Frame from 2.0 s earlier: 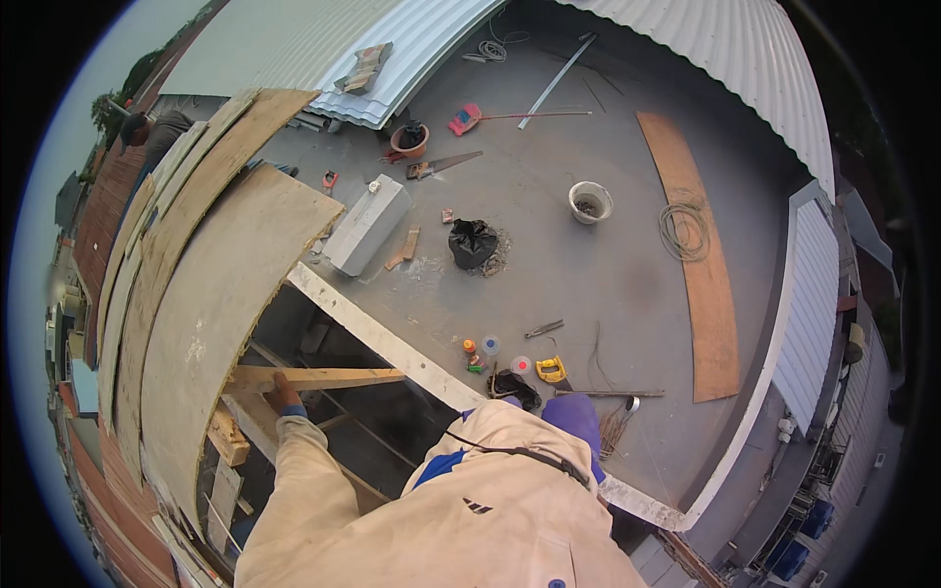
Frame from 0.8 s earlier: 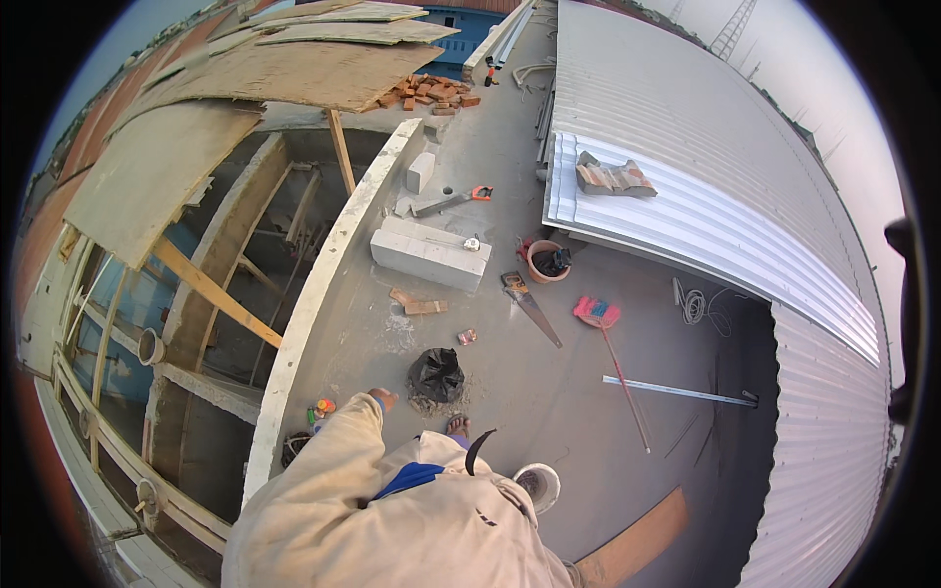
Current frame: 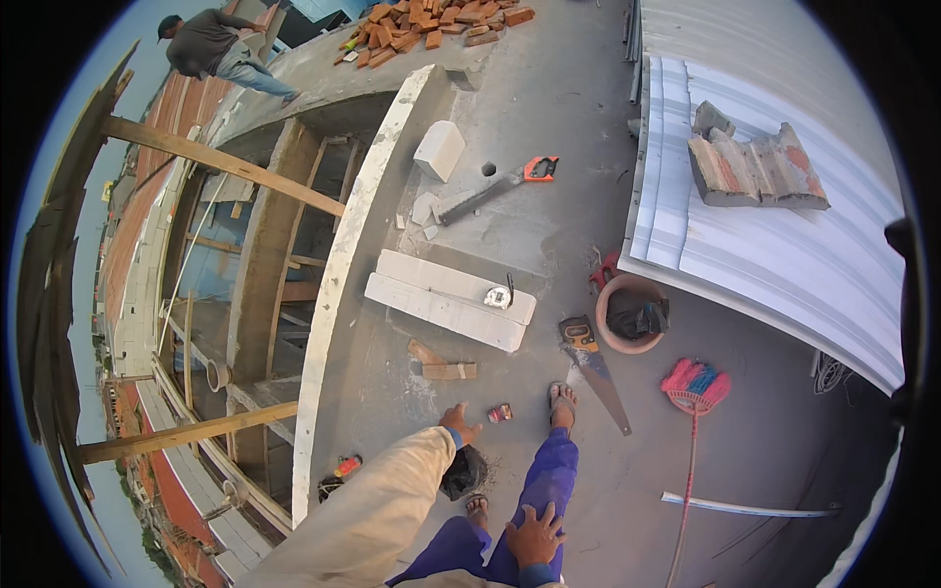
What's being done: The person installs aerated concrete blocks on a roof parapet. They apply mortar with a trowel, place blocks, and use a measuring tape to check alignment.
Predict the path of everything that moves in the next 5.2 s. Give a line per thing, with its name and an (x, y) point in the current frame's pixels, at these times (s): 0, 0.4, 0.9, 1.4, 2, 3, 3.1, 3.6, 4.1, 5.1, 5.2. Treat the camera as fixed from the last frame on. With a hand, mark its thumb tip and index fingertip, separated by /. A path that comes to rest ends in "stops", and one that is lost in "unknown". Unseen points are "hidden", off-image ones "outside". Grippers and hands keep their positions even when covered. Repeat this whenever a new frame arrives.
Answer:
silver tape measure: (498, 297) (494, 294) (500, 513) outside outside outside outside outside outside (263, 581) (262, 582)
left hand: (481, 426)/(463, 399) (520, 308)/(498, 293) (512, 520)/(509, 493) outside outside outside outside outside outside outside outside
right hand: (506, 524)/(529, 508) (551, 513)/(563, 501) (535, 495)/(541, 496) outside outside outside outside outside outside (264, 575)/(268, 574) (264, 575)/(268, 575)

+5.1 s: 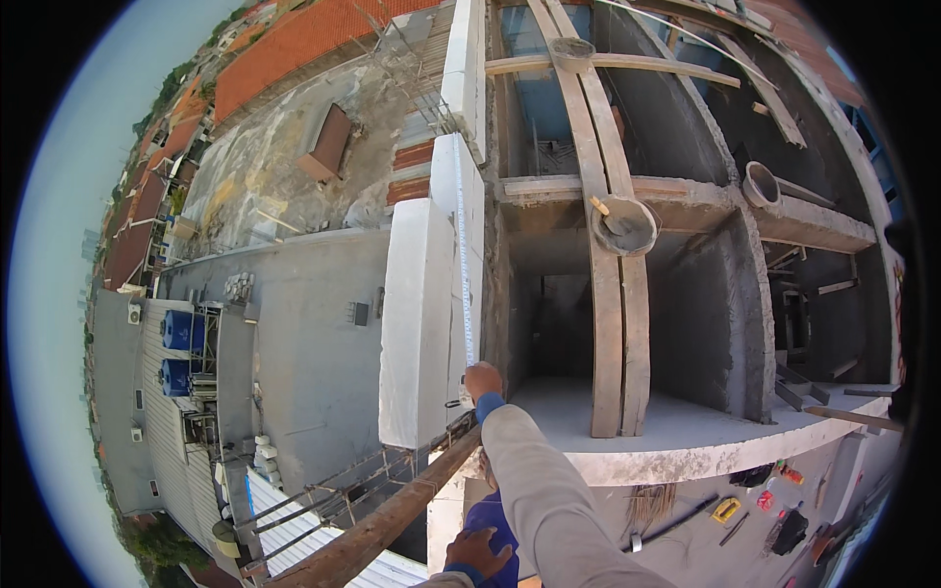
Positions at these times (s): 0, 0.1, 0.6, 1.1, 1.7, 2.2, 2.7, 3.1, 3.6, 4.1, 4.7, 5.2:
silver tape measure: (469, 387) (467, 388) (443, 395) (434, 393) (503, 423) outside outside outside outside hidden (795, 560) (821, 546)
left hand: (512, 550)/(493, 533) (512, 550)/(493, 535) (504, 551)/(491, 536) (500, 548)/(483, 533) (510, 550)/(492, 537) (482, 560)/(478, 544) (513, 540)/(505, 530) (615, 579)/(605, 568) outside unknown
right hand: (471, 368)/(471, 371) (470, 370)/(469, 372) (449, 373)/(451, 376) (441, 374)/(443, 376) (511, 395)/(505, 400) outside outside outside outside unknown

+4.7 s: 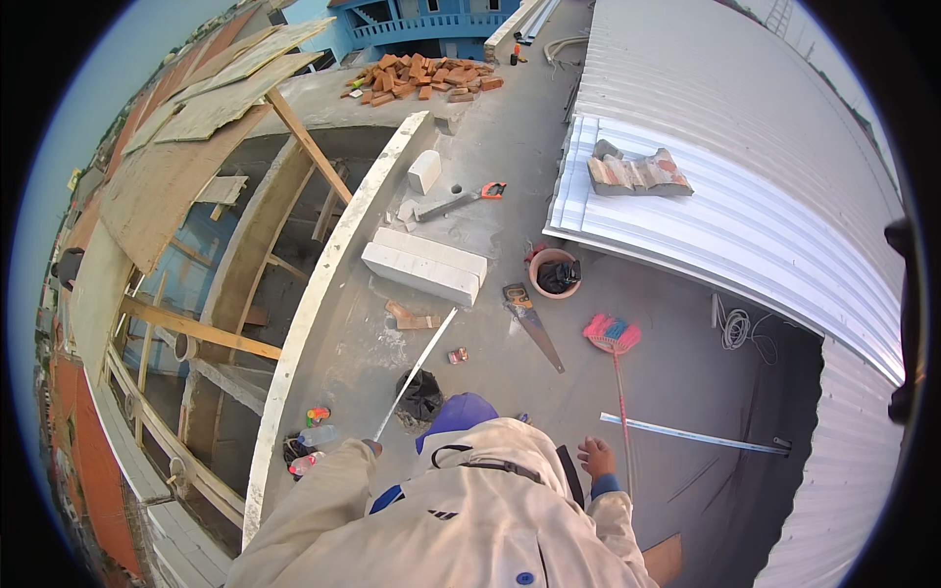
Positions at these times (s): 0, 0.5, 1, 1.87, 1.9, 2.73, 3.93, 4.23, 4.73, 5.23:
silver tape measure: (372, 447) (404, 379) (412, 284) hidden hidden (508, 294) (517, 270) (510, 299) (513, 304) (474, 237)
white aerated concrete block: (431, 250) (431, 250) (431, 250) (431, 250) (431, 250) (431, 265) (447, 232) (438, 256) (429, 289) (427, 243)
left hand: (378, 451)/(376, 450) (421, 371)/(409, 388) (426, 272)/(410, 286) (489, 211)/(498, 231) (487, 209)/(496, 227) (508, 305)/(506, 298) (515, 267)/(511, 273) (506, 294)/(504, 301) (502, 300)/(509, 311) (469, 226)/(468, 245)
right hand: (587, 436)/(584, 438) (592, 263)/(589, 269) (499, 179)/(503, 186) (467, 126)/(464, 131) (461, 127)/(459, 132) (376, 253)/(364, 247) (387, 202)/(385, 211) (366, 222)/(364, 234) (367, 240)/(358, 244) (466, 237)/(466, 246)

